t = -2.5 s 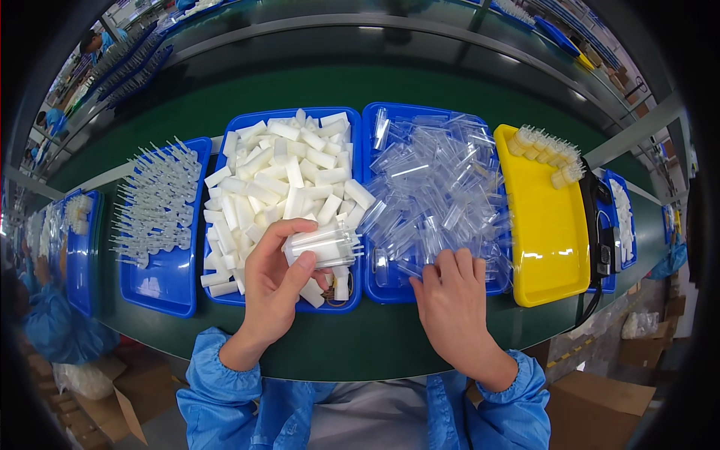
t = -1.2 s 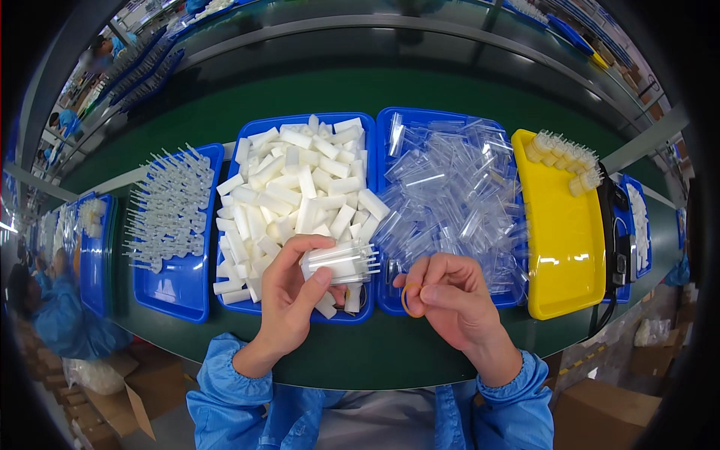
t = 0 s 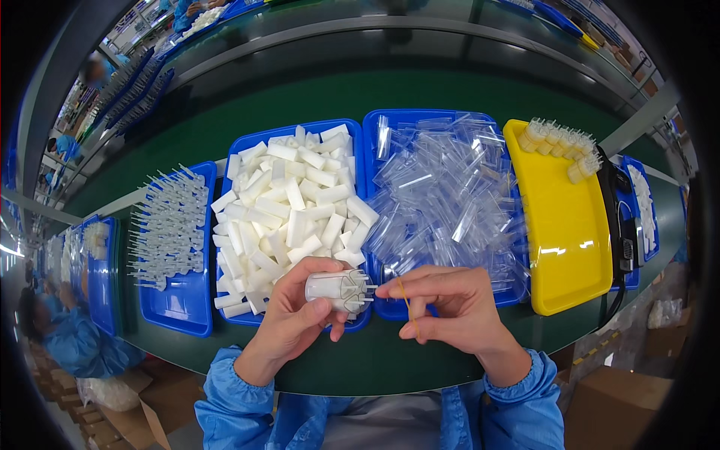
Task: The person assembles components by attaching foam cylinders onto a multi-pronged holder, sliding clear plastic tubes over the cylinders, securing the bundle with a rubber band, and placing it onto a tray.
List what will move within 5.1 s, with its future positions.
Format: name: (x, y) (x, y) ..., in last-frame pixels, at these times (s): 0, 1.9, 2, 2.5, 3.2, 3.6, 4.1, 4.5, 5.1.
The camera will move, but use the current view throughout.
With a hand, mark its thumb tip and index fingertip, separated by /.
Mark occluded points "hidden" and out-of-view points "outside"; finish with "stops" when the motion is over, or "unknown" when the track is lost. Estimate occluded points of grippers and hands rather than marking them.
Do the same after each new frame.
foam and clear tube bundle: (336, 290) (370, 303) (375, 314) (373, 324) (389, 340) (372, 340) (362, 334) (360, 346) (596, 182)
yellow rubber band: (405, 299) (374, 311) (387, 317) (355, 324) (368, 338) hidden hidden hidden hidden
left hand: (319, 298)/(334, 263) (385, 328)/(345, 313) (383, 332)/(371, 322) (350, 343)/(365, 292) (365, 354)/(390, 279) (396, 353)/(394, 284) (390, 341)/(381, 317) (388, 357)/(388, 332) (382, 328)/(381, 298)
right hand: (403, 329)/(390, 296) (386, 356)/(419, 263) (376, 338)/(395, 279) (366, 371)/(366, 304) (377, 368)/(375, 319) (366, 359)/(364, 318) (350, 359)/(359, 320) (351, 356)/(372, 339) (564, 177)/(579, 156)

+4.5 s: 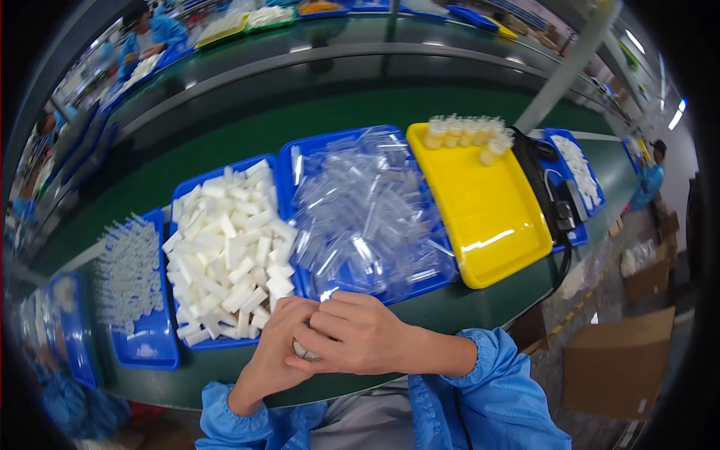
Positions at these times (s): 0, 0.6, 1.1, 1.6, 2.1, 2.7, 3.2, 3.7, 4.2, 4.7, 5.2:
foam and clear tube bundle: (305, 346) (485, 153) (483, 153) (470, 146) stops
multi-pronged holder: hidden hidden hidden hidden hidden hidden hidden hidden (123, 337) (212, 289) (279, 270)
white foam piece: hidden hidden hidden hidden hidden hidden hidden hidden hidden (295, 310) (342, 284)
left hand: (335, 353)/(327, 329) (323, 328)/(313, 300) (325, 327)/(318, 303) (325, 328)/(320, 309) (333, 325)/(332, 307) outside outside (133, 326)/(114, 327) (133, 335)/(120, 334) (221, 312)/(206, 278) (273, 287)/(264, 259)
right hand: (296, 354)/(308, 333) (478, 162)/(491, 139) (478, 165)/(495, 167) (470, 158)/(485, 162) (482, 153)/(499, 165) (456, 175)/(464, 183) (399, 219)/(408, 222) (361, 271)/(362, 269) (286, 329)/(286, 318) (311, 312)/(296, 302) (347, 288)/(336, 279)

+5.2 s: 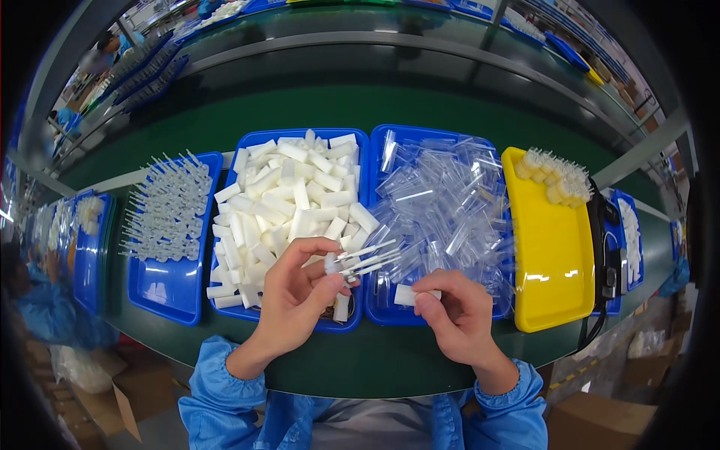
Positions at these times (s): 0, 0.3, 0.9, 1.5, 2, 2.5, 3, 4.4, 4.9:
multi-pronged holder: (353, 262) (352, 266) (360, 273) (364, 277) (368, 280) (373, 290) (372, 285) (324, 237) (324, 237)
white foam piece: (414, 296) (409, 293) (404, 287) (418, 279) (423, 277) (412, 291) (390, 287) (333, 235) (333, 235)
left hand: (341, 278)/(339, 245) (337, 285)/(334, 252) (345, 288)/(341, 255) (349, 298)/(346, 258) (351, 302)/(350, 262) (360, 312)/(360, 271) (369, 312)/(361, 274) (323, 261)/(308, 225) (322, 260)/(307, 225)
right hand: (417, 300)/(410, 288) (412, 304)/(402, 286) (411, 296)/(405, 283) (424, 283)/(417, 270) (429, 282)/(423, 268) (420, 297)/(414, 279) (409, 302)/(409, 273) (369, 290)/(345, 262) (360, 283)/(357, 272)

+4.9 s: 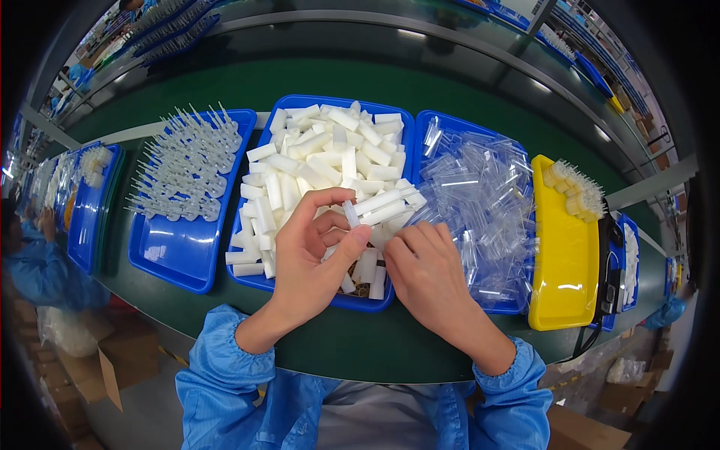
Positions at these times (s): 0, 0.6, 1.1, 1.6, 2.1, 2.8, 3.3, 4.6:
multi-pronged holder: (370, 209) (369, 211) (393, 248) (392, 250) (398, 266) (364, 213) (362, 217) (396, 249)
white foam piece: (380, 208) (378, 209) (397, 248) (396, 246) (403, 254) (361, 204) (364, 207) hidden
white foam piece: hidden (404, 253) (456, 262) (455, 264) (431, 277) (376, 220) (371, 223) hidden
white foam piece: (368, 265) (368, 265) (368, 265) (368, 265) (368, 265) (368, 265) (361, 270) (460, 255)
left hand: (367, 233)/(352, 194) (362, 235)/(352, 198) (379, 264)/(377, 229) (380, 260)/(374, 230) (390, 276)/(386, 248) (358, 231)/(350, 200) (343, 218)/(350, 199) (377, 267)/(386, 227)
right hand: (391, 263)/(391, 251) (419, 266)/(413, 249) (465, 267)/(460, 252) (464, 270)/(460, 256) (441, 285)/(439, 267) (402, 302)/(412, 278) (359, 281)/(363, 246) (466, 264)/(459, 247)

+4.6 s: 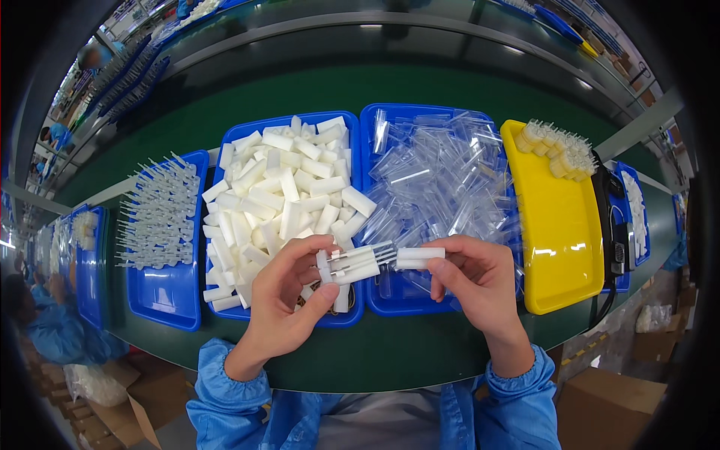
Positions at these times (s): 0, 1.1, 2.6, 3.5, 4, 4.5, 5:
multi-pronged holder: (348, 264) (372, 278) (291, 229) (340, 259) (352, 263) (359, 267) (369, 274)
white foam piece: (420, 258) (393, 290) (295, 237) hidden hidden hidden hidden
white foam piece: hidden hidden (357, 214) (406, 291) (429, 262) (432, 255) (418, 269)
left hand: (332, 285)/(332, 244) (358, 304)/(360, 259) (263, 236)/(273, 213) (324, 278)/(323, 243) (340, 289)/(335, 247) (343, 293)/(341, 251) (357, 301)/(355, 259)
right hand: (430, 264)/(420, 247) (407, 299)/(398, 277) (365, 225)/(360, 212) (412, 299)/(401, 282) (441, 266)/(428, 249) (446, 256)/(433, 244) (431, 273)/(418, 258)

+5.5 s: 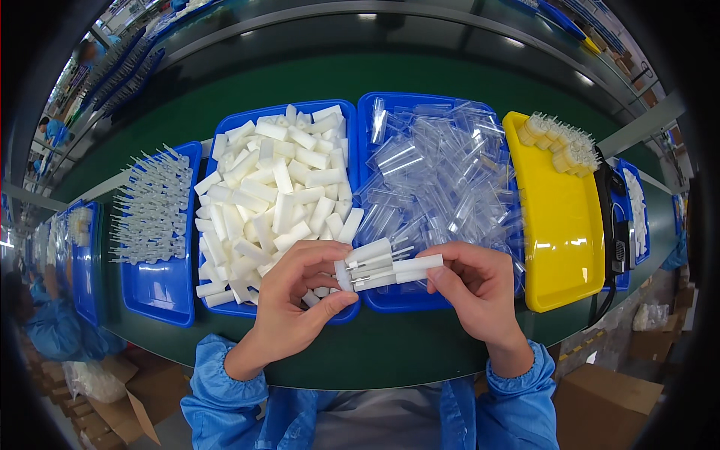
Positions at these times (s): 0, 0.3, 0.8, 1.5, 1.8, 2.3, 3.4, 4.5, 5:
multi-pronged holder: (363, 269) (368, 272) (370, 269) (354, 260) (316, 231) (323, 232) (346, 260) (363, 262) (334, 249)
white foam piece: (417, 268) (405, 276) (388, 271) (360, 245) hidden hidden hidden hidden hidden
white foam piece: (337, 290) (337, 290) (337, 290) (337, 290) (337, 290) (348, 290) (425, 256) (378, 263) (339, 249)
left hand: (352, 297)/(348, 253) (357, 299)/(353, 257) (359, 295)/(353, 256) (343, 286)/(332, 239) (305, 258)/(299, 214) (315, 259)/(309, 217) (330, 281)/(329, 242) (352, 287)/(342, 249) (328, 274)/(318, 236)
right hand: (429, 272)/(419, 255) (421, 278)/(411, 261) (408, 278)/(406, 253) (415, 284)/(421, 262) (358, 322)/(340, 301) (353, 326)/(353, 302) (436, 262)/(432, 243) (405, 281)/(405, 251) (414, 278)/(414, 252)

